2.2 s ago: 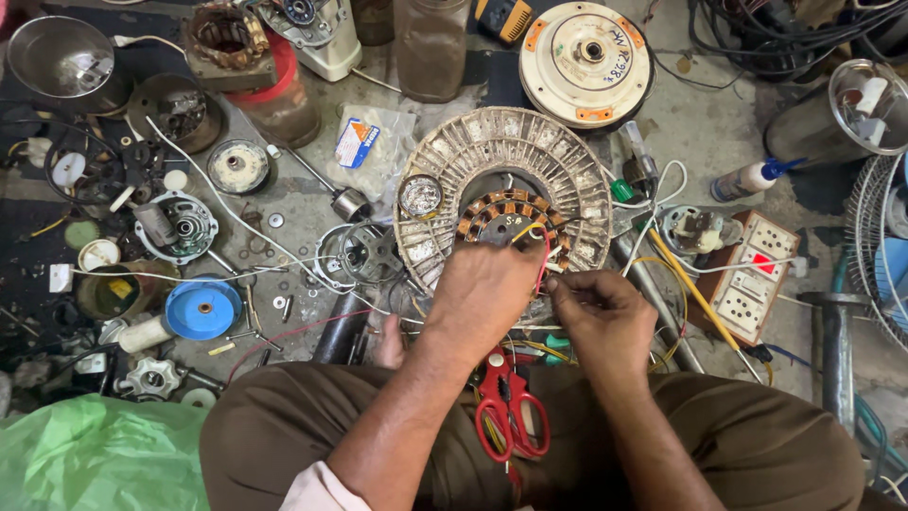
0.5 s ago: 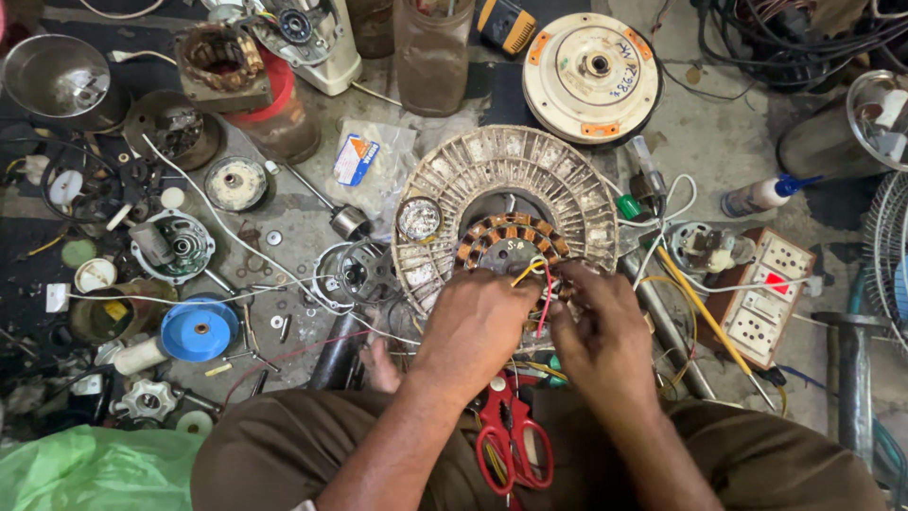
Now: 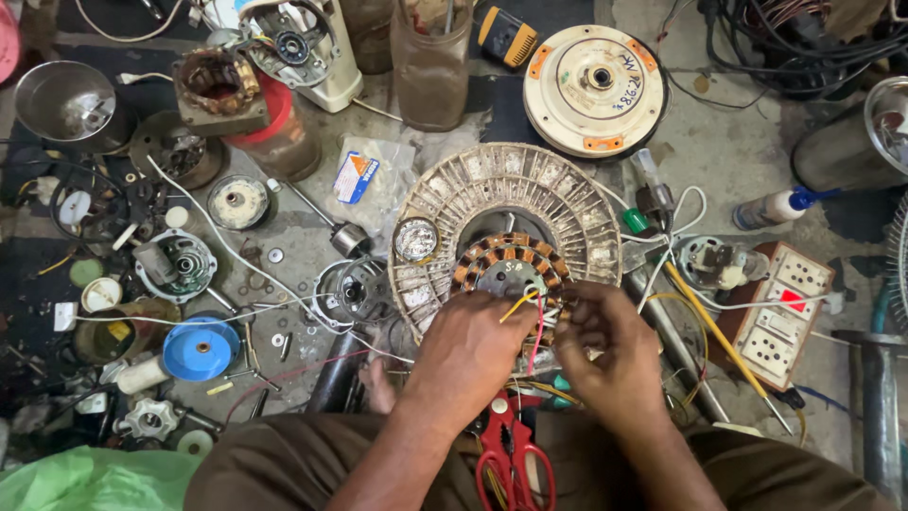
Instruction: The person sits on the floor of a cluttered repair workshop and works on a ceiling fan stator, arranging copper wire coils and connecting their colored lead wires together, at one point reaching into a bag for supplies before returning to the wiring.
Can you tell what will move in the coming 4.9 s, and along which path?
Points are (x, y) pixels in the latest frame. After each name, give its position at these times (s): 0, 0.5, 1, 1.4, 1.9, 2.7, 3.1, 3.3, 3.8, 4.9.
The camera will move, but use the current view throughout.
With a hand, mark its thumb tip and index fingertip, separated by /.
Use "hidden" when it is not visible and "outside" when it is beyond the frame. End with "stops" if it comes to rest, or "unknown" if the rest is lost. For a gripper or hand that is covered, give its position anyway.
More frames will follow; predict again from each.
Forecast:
left hand: (512, 332)/(525, 320) (510, 335)/(525, 315) (522, 323)/(512, 318) (524, 317)/(518, 312) (522, 316)/(510, 322) (542, 374)/(560, 344) (516, 350)/(518, 345) (511, 327)/(506, 318) (513, 317)/(502, 308) (534, 342)/(537, 325)
right hand: (563, 329)/(570, 294) (576, 353)/(585, 331) (558, 345)/(570, 332) (560, 356)/(572, 334) (556, 335)/(565, 338) (566, 373)/(570, 367) (557, 370)/(562, 368) (568, 356)/(574, 355) (564, 355)/(568, 347) (579, 351)/(581, 346)

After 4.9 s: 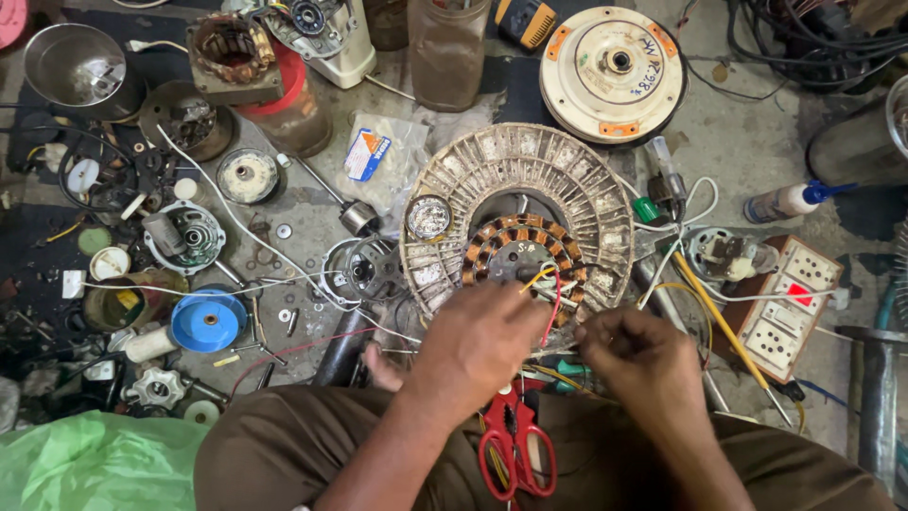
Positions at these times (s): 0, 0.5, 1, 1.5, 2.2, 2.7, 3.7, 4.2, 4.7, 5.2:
left hand: (540, 326)/(544, 310) (543, 339)/(542, 330) (550, 327)/(541, 323) (529, 312)/(525, 304) (522, 298)/(512, 295) (526, 298)/(512, 295) (529, 331)/(528, 321) stops

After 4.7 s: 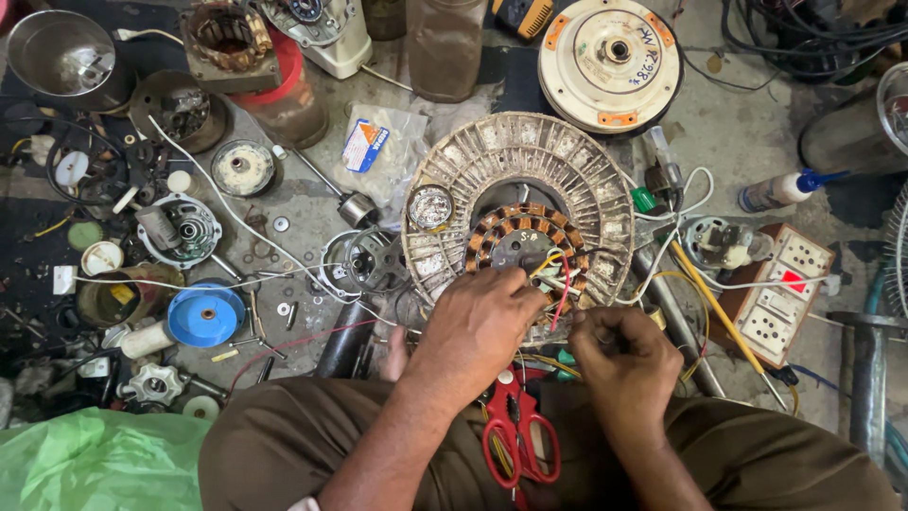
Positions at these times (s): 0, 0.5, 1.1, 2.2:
left hand: (522, 319)/(529, 305) (524, 322)/(530, 305) (527, 318)/(536, 302) (536, 296)/(535, 272)

